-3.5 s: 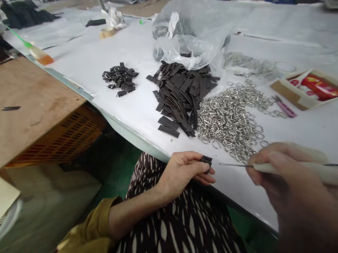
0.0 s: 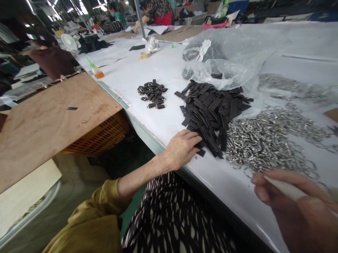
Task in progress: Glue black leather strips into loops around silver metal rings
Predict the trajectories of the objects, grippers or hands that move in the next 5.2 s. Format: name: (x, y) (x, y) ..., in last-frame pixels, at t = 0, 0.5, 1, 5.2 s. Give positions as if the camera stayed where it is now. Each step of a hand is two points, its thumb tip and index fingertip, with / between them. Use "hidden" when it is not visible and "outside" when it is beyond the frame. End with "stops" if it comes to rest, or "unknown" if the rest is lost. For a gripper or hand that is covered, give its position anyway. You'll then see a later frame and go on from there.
white-handled glue needle tool: hidden hidden outside (276, 224)
black leather strip: (198, 150) (204, 158) (205, 150) (231, 180)
left hand: (199, 148)/(203, 142) (202, 162)/(207, 158) (195, 163)/(203, 163) (241, 182)/(230, 170)

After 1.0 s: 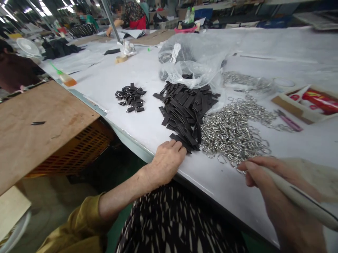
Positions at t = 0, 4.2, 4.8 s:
white-handled glue needle tool: (290, 191) (235, 197) (212, 190)
black leather strip: (182, 146) (202, 169) (191, 160)
silver metal ring: hidden (201, 168) (192, 160)
left hand: (174, 160)/(181, 158) (208, 169)/(203, 160) (195, 164)/(196, 162)
right hand: (246, 165)/(247, 164) (216, 187)/(211, 188) (203, 180)/(197, 182)

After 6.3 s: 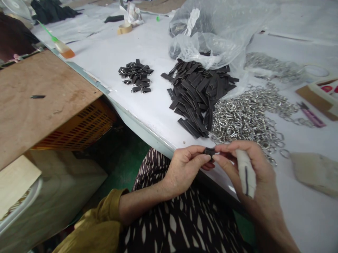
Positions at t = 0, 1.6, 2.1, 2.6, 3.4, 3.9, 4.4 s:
white-handled glue needle tool: (245, 169) (237, 166) (308, 181) outside outside outside (328, 187)
black leather strip: (209, 153) (208, 153) (207, 153) (212, 154) (224, 160) (225, 162) (224, 164)
silver metal ring: (212, 157) (210, 158) (209, 159) (215, 158) (228, 166) (229, 166) (227, 169)
left hand: (211, 156)/(218, 156) (217, 157)/(217, 158) (215, 156)/(212, 157) (222, 158)/(215, 157) (235, 164)/(225, 162) (234, 165)/(233, 169) (229, 167)/(228, 170)
right hand: (218, 157)/(226, 150) (215, 156)/(221, 152) (276, 170)/(265, 166) outside outside unknown

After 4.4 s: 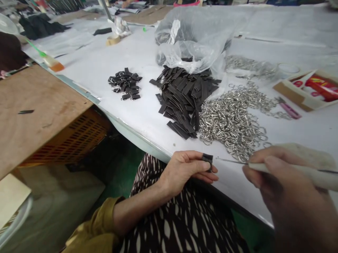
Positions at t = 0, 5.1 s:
white-handled glue needle tool: (290, 173) (265, 187)
black leather strip: (208, 162) (112, 95)
left hand: (212, 164)/(212, 167) (181, 128)/(188, 126)
right hand: (257, 157)/(258, 174) (239, 175)/(240, 166)

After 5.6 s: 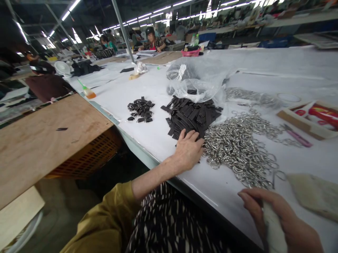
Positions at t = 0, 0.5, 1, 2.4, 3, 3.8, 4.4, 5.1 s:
white-handled glue needle tool: (273, 221) (276, 227) (264, 217) (257, 197) (253, 194) (255, 204) (255, 205) (254, 200)
black leather strip: hidden hidden hidden (211, 177) (213, 182) (223, 186) (218, 187) (217, 201)
silver metal ring: hidden hidden hidden hidden (242, 186) (230, 182) (222, 175) (226, 192)
left hand: (205, 148)/(205, 144) (191, 143)/(189, 134) (200, 152)/(198, 148) (213, 178)/(213, 176) (216, 182)/(220, 185) (220, 195)/(230, 196) (221, 194)/(220, 168) (219, 205)/(226, 177)
right hand: (246, 201)/(248, 196) (247, 202)/(249, 198) (239, 195)/(242, 194) (243, 189)/(244, 184) (246, 188)/(241, 178) (235, 186)/(235, 179) (233, 184)/(233, 177) (224, 187)/(225, 178)

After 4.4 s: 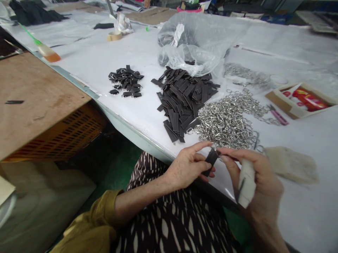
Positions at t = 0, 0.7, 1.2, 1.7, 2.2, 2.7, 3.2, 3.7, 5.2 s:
white-handled glue needle tool: (247, 176) (246, 171) (243, 175) (241, 177) (234, 173) (241, 179) (231, 185) (228, 184) (233, 167)
black leather strip: (210, 162) (208, 173) (206, 174) (206, 164) (206, 163) (208, 162) (201, 157) (202, 157) (204, 158)
silver metal ring: (217, 150) (219, 166) (216, 158) (213, 151) (212, 154) (211, 154) (201, 154) (203, 157) (206, 161)
left hand: (214, 167)/(212, 144) (212, 177)/(217, 152) (209, 178)/(222, 160) (210, 168)/(212, 151) (207, 170)/(211, 144) (213, 168)/(212, 148) (208, 159)/(211, 153) (205, 155)/(205, 156) (210, 165)/(209, 155)
right hand: (227, 158)/(229, 152) (217, 161)/(219, 153) (216, 161)/(216, 154) (221, 161)/(228, 154) (215, 168)/(216, 162) (218, 166)/(217, 166) (213, 175)/(210, 175) (210, 176)/(208, 175) (209, 159)/(218, 154)

